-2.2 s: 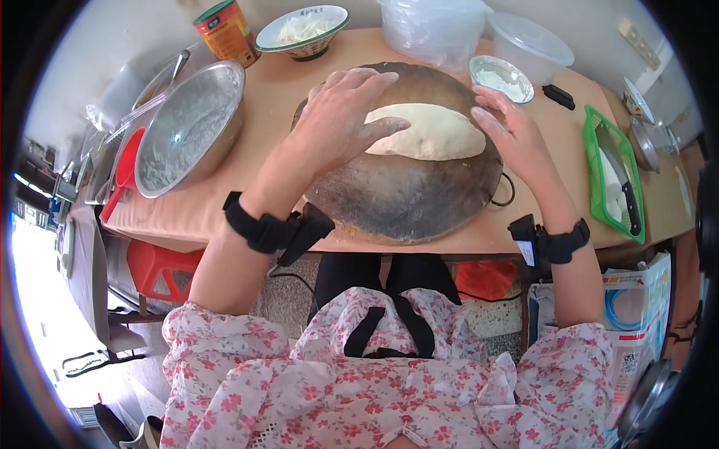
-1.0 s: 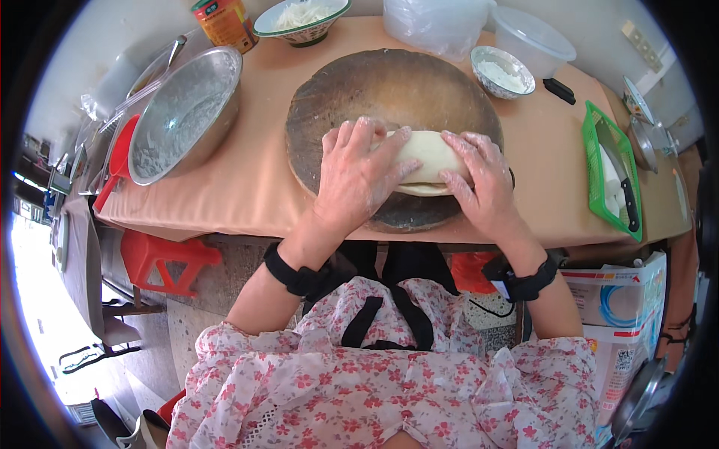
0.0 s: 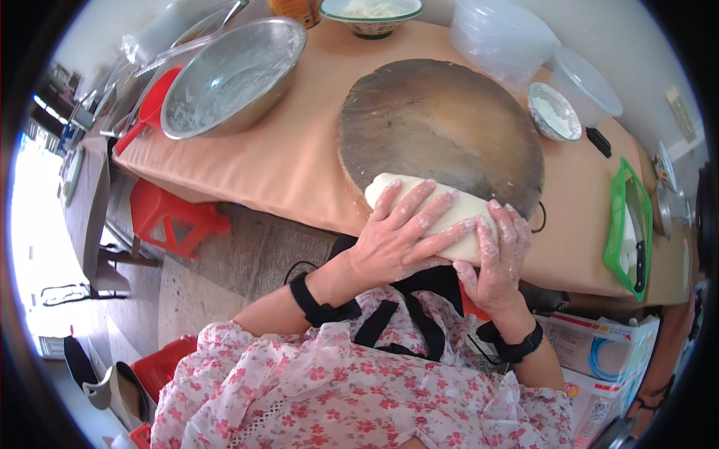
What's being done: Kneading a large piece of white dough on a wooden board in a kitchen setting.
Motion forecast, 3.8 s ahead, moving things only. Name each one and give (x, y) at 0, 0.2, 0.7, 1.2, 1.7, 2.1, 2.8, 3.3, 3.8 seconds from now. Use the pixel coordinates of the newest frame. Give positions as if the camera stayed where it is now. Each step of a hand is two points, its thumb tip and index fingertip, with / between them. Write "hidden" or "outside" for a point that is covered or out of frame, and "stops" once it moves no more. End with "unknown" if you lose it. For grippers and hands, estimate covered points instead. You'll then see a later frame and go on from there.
white dough: (436, 216) (435, 204) (449, 199) (401, 171) (428, 143) (467, 173) (467, 180) (453, 195) (466, 167)
left hand: (444, 262)/(463, 222) (459, 252)/(474, 194) (450, 229)/(474, 181) (398, 196)/(406, 132) (425, 168)/(430, 113) (464, 202)/(481, 143) (483, 186)/(476, 147) (461, 237)/(469, 172) (475, 173)/(463, 135)
right hand: (456, 260)/(477, 219) (469, 238)/(488, 192) (469, 238)/(493, 182) (414, 208)/(421, 150) (437, 172)/(448, 119) (486, 196)/(495, 145) (494, 164)/(489, 150) (468, 221)/(483, 176) (486, 152)/(489, 136)

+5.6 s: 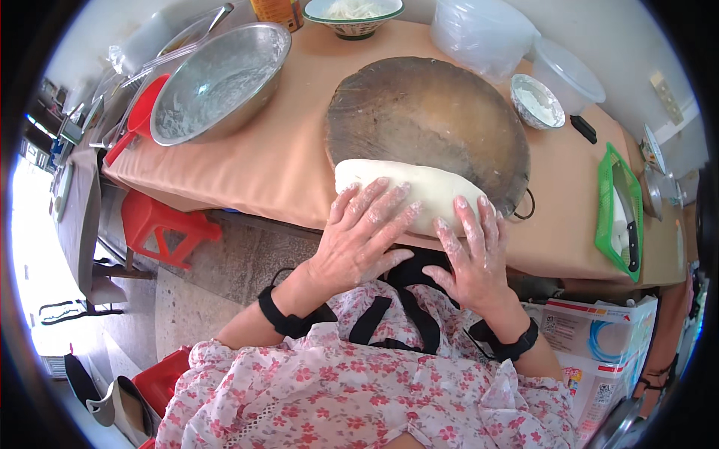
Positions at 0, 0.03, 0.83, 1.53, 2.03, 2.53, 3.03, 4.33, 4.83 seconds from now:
white dough: (411, 196) (411, 196) (419, 165) (413, 186) (434, 122) (436, 144) (423, 188) (427, 181) (418, 182)
left hand: (402, 256)/(416, 206) (402, 259)/(417, 208) (421, 208)/(430, 145) (403, 221)/(411, 145) (421, 147)/(436, 89) (443, 132)/(429, 95) (412, 227)/(426, 178) (429, 215)/(439, 157) (432, 229)/(445, 192)
right hand: (425, 268)/(436, 218) (424, 271)/(435, 221) (442, 200)/(450, 148) (431, 227)/(450, 162) (461, 161)/(469, 101) (460, 136)/(471, 102) (455, 240)/(471, 192) (474, 204)/(477, 162) (448, 217)/(458, 170)

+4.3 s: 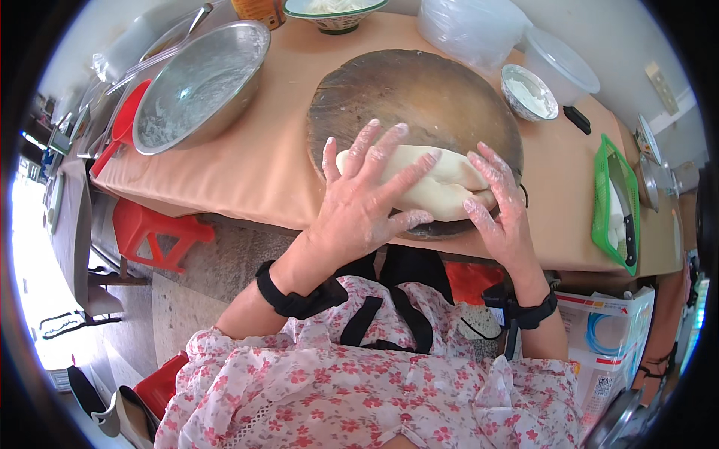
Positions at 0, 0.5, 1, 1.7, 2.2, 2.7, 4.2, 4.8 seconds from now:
white dough: (416, 182) (406, 183) (412, 188) (407, 199) (413, 192) (413, 187) (411, 182) (411, 182)
left hand: (419, 216)/(428, 156) (422, 231)/(436, 192) (422, 234)/(429, 198) (419, 243)/(419, 210) (430, 237)/(432, 202) (417, 221)/(439, 204) (417, 234)/(433, 214) (421, 224)/(426, 184)
right hand: (465, 204)/(469, 160) (439, 219)/(448, 169) (542, 131)/(544, 119) (529, 118)/(528, 114) (541, 103)/(538, 99) (463, 178)/(458, 174) (458, 223)/(454, 209) (456, 216)/(461, 208)

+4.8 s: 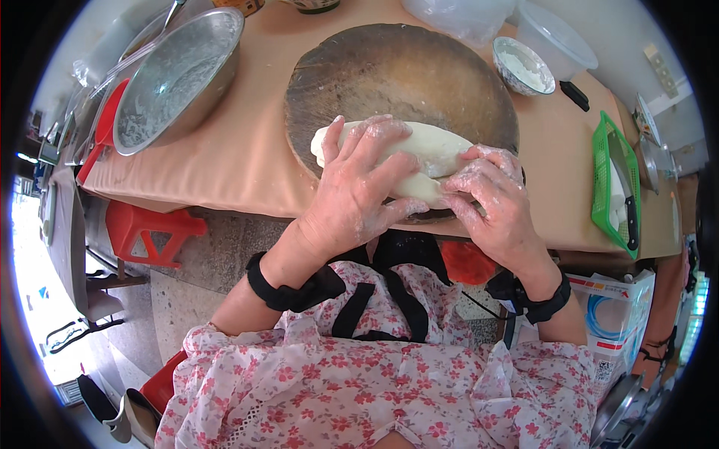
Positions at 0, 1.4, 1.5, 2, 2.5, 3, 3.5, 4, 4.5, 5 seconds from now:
white dough: (398, 162) (399, 156) (400, 164) (400, 146) (406, 138) (392, 175) (408, 134) (396, 194) (403, 144) (403, 136)
left hand: (411, 206)/(414, 164) (415, 170)/(417, 122) (414, 191)/(419, 138) (420, 140)/(421, 104) (418, 123)/(410, 104) (404, 205)/(409, 148) (412, 97)/(395, 84) (376, 222)/(393, 167) (396, 157)/(399, 99) (422, 146)/(414, 104)
right hand: (448, 198)/(453, 189) (439, 165)/(445, 133) (437, 178)/(447, 146) (440, 144)/(443, 110) (438, 120)/(432, 104) (434, 195)/(443, 146) (439, 102)/(440, 91) (436, 227)/(443, 187) (447, 157)/(452, 113) (434, 142)/(433, 100)

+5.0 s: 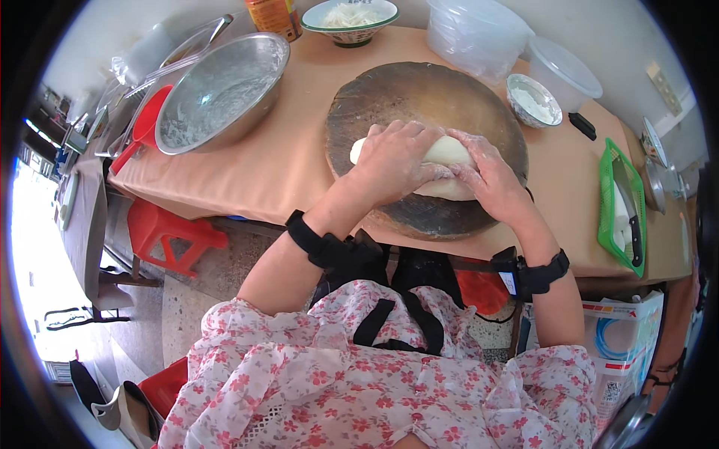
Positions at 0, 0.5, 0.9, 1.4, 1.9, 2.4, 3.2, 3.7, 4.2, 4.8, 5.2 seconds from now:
white dough: (427, 164) (420, 170) (417, 176) (417, 178) (422, 161) (418, 180) (414, 166) stops
left hand: (443, 173)/(437, 137) (428, 195)/(449, 160) (430, 197)/(444, 161) (431, 203)/(445, 162) (438, 165)/(446, 132) (430, 217)/(445, 179) (430, 202)/(443, 164) stops
right hand: (453, 170)/(453, 133) (462, 197)/(460, 159) (462, 199)/(459, 162) (460, 194)/(463, 153) (459, 154)/(459, 134) (455, 209)/(459, 169) (452, 193)/(460, 158) stops

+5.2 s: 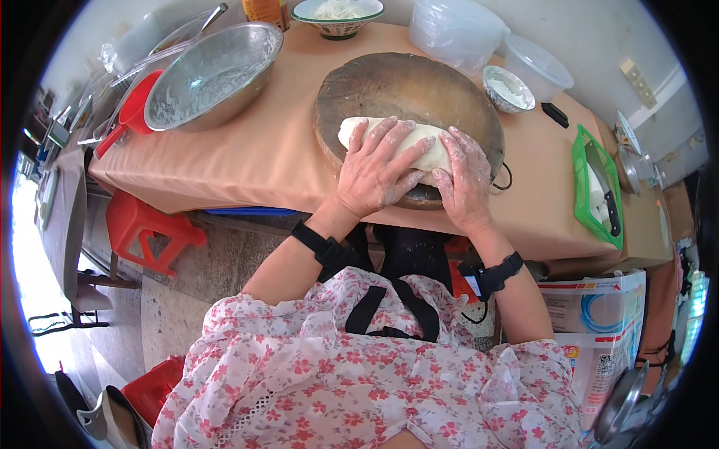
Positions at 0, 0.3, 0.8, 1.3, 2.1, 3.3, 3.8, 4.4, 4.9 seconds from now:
white dough: (400, 146) (400, 146) (398, 145) (400, 145) (401, 147) (400, 146) (413, 147) (411, 158) (418, 135)
left hand: (415, 176)/(427, 138) (416, 177)/(429, 139) (415, 176)/(428, 139) (411, 176)/(426, 138) (439, 135)/(431, 123) (431, 135)/(428, 115) (380, 145)/(381, 113) (409, 153)/(405, 123) (422, 138)/(411, 99)

